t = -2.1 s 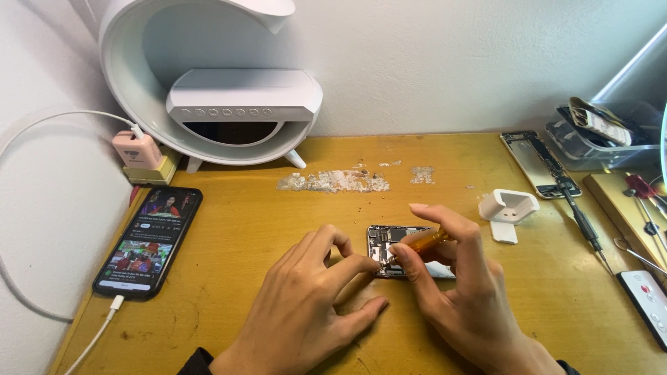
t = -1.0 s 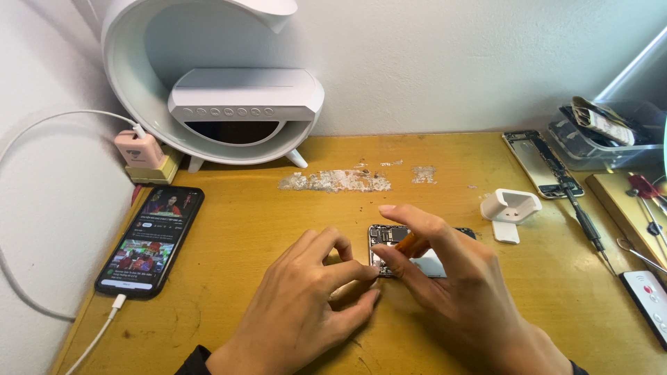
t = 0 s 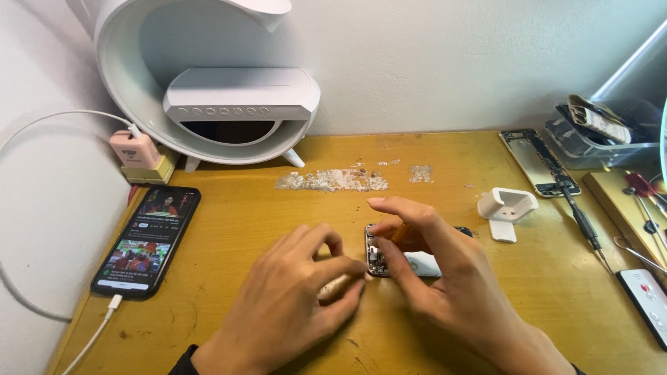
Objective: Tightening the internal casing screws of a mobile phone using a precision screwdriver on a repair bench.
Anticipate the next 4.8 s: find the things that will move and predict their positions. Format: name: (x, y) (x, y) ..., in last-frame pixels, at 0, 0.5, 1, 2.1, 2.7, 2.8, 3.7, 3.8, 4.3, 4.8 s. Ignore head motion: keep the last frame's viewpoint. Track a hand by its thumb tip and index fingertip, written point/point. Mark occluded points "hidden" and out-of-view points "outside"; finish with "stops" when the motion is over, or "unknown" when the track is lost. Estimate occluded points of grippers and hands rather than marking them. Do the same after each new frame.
gold precision screwdriver: (399, 235) (396, 244) (398, 243) (390, 202) (411, 222) (407, 225) (402, 234) (402, 234) (393, 237) (412, 217)
left hand: (361, 286)/(358, 280) (188, 232)/(134, 192) (182, 232)/(130, 193) (186, 226)/(123, 189) (344, 268)/(327, 251) (356, 268)/(339, 255) (349, 266)/(348, 263) (350, 266)/(349, 262) (349, 270)/(350, 267) (364, 285)/(355, 263)
right hand: (382, 250)/(377, 205) (377, 260)/(371, 219) (383, 260)/(373, 214) (375, 213)/(385, 171) (393, 227)/(427, 173) (390, 230)/(426, 175) (386, 242)/(416, 186) (384, 243)/(415, 186) (372, 255)/(408, 180) (392, 231)/(429, 170)

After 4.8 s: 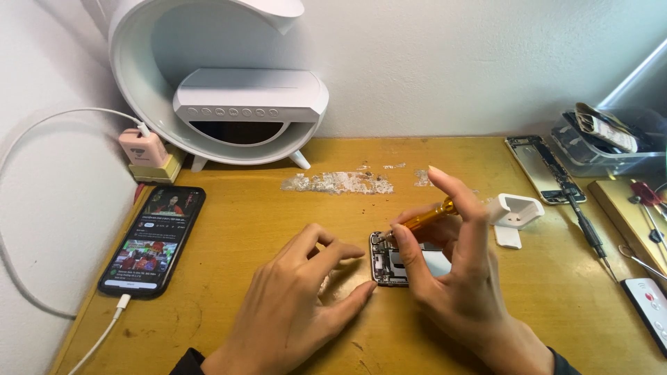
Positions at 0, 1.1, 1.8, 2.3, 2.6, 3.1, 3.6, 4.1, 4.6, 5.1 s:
gold precision screwdriver: (419, 221) (409, 214) (393, 212) (384, 211) (385, 215) (387, 212) (392, 191) (390, 193) (455, 205) (439, 230)
left hand: (369, 288)/(360, 266) (378, 310)/(385, 279) (370, 298)/(386, 279) (366, 301)/(383, 286) (364, 304)/(382, 283) (370, 292)/(377, 288) (366, 283)/(379, 280) (367, 282)/(381, 277) (378, 280)/(381, 265) (384, 272)/(371, 265)
right hand: (399, 234)/(436, 175) (394, 229)/(416, 176) (370, 224)/(377, 180) (359, 220)/(363, 178) (362, 224)/(364, 186) (373, 219)/(367, 179) (377, 201)/(397, 159) (374, 203)/(391, 170) (430, 213)/(485, 153) (418, 236)/(458, 185)

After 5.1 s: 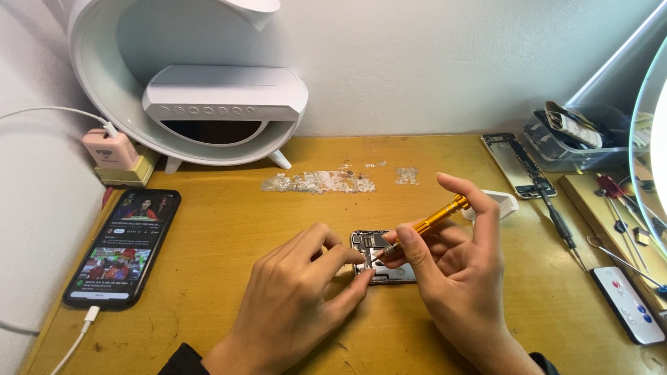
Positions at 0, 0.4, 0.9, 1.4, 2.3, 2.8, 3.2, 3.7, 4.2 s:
gold precision screwdriver: (421, 228) (416, 231) (414, 232) (432, 214) (440, 202) (429, 202) stops
left hand: (368, 272)/(355, 265) (367, 270)/(357, 266) (367, 268)/(358, 266) (370, 277)/(364, 227) (360, 274)/(360, 235) stops
right hand: (401, 235)/(439, 183) (396, 239)/(429, 190) (393, 239)/(429, 189) (406, 223)/(445, 174) (417, 211)/(448, 165) (415, 215)/(424, 170) (415, 203)/(419, 167) (402, 215)/(417, 168) (402, 216)/(420, 168)

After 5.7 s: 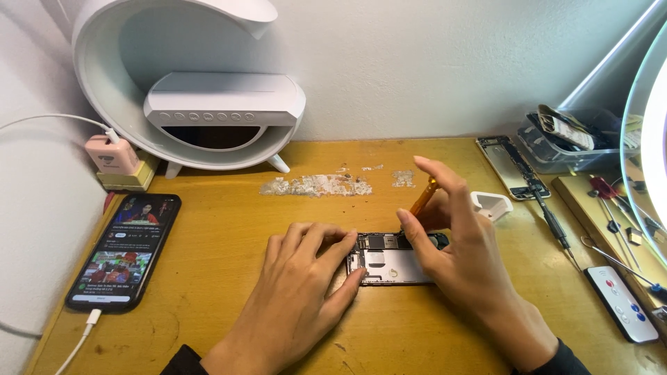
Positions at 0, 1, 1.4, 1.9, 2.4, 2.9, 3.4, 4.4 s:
gold precision screwdriver: (420, 204) (373, 195) (378, 207) (377, 207) (378, 208) (378, 208) (379, 208) (419, 197)
left hand: (363, 276)/(358, 236) (350, 266)/(344, 235) (340, 250)/(336, 236) (337, 250)/(336, 240) (337, 249)/(334, 243) (337, 250)/(334, 241) (336, 250)/(335, 243) (352, 264)/(340, 225)
right hand: (402, 218)/(420, 160) (354, 206)/(378, 164) (357, 214)/(390, 170) (359, 213)/(389, 170) (356, 214)/(387, 169) (357, 215)/(388, 170) (357, 216)/(388, 170) (398, 204)/(441, 148)

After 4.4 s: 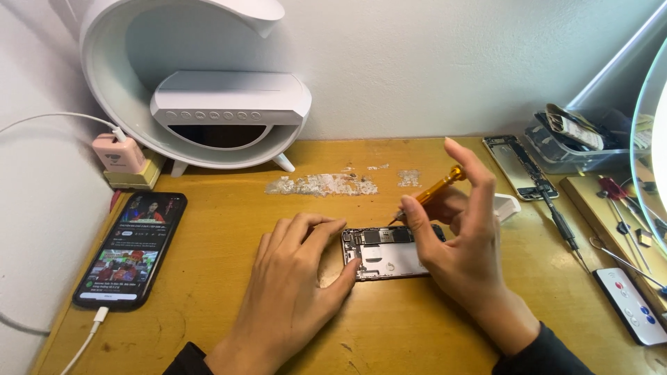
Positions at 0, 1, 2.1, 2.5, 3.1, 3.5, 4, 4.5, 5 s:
gold precision screwdriver: (425, 197) (435, 200) (428, 205) (433, 198) (434, 202) (435, 200) (392, 193) (392, 194) (388, 212)
left hand: (357, 264)/(345, 225) (352, 262)/(346, 232) (355, 264)/(348, 234) (355, 263)/(349, 233) (357, 264)/(349, 235) (357, 264)/(349, 235) (356, 263)/(348, 233) (354, 261)/(346, 233) (347, 252)/(340, 241)
right hand: (404, 204)/(448, 148) (415, 211)/(440, 159) (403, 217)/(417, 180) (410, 210)/(425, 168) (406, 216)/(425, 176) (417, 211)/(435, 159) (373, 206)/(399, 180) (372, 206)/(396, 182) (368, 219)/(396, 186)

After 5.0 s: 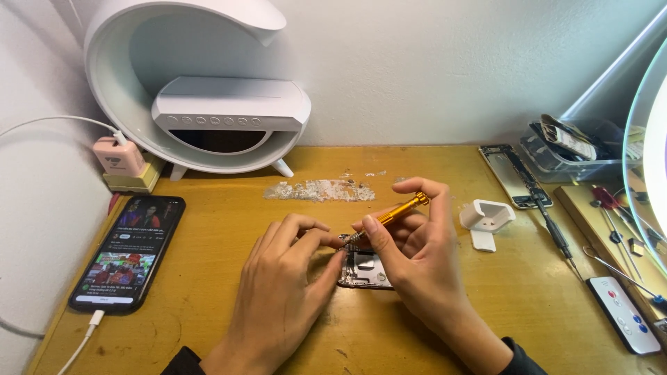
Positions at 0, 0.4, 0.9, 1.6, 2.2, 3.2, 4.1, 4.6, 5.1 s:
gold precision screwdriver: (386, 219) (386, 219) (387, 219) (419, 203) (446, 210) (435, 214) (440, 208) stops
left hand: (344, 258)/(337, 247) (342, 257)/(338, 250) (342, 257)/(338, 250) (358, 272)/(348, 238) (362, 277)/(350, 236) (372, 284)/(350, 235) stops
right hand: (365, 226)/(393, 193) (366, 225)/(395, 195) (368, 224)/(397, 193) (395, 209)/(430, 166) (425, 216)/(457, 172) (410, 228)/(430, 175) (428, 215)/(435, 175) (421, 216)/(439, 173) (418, 217)/(433, 176)

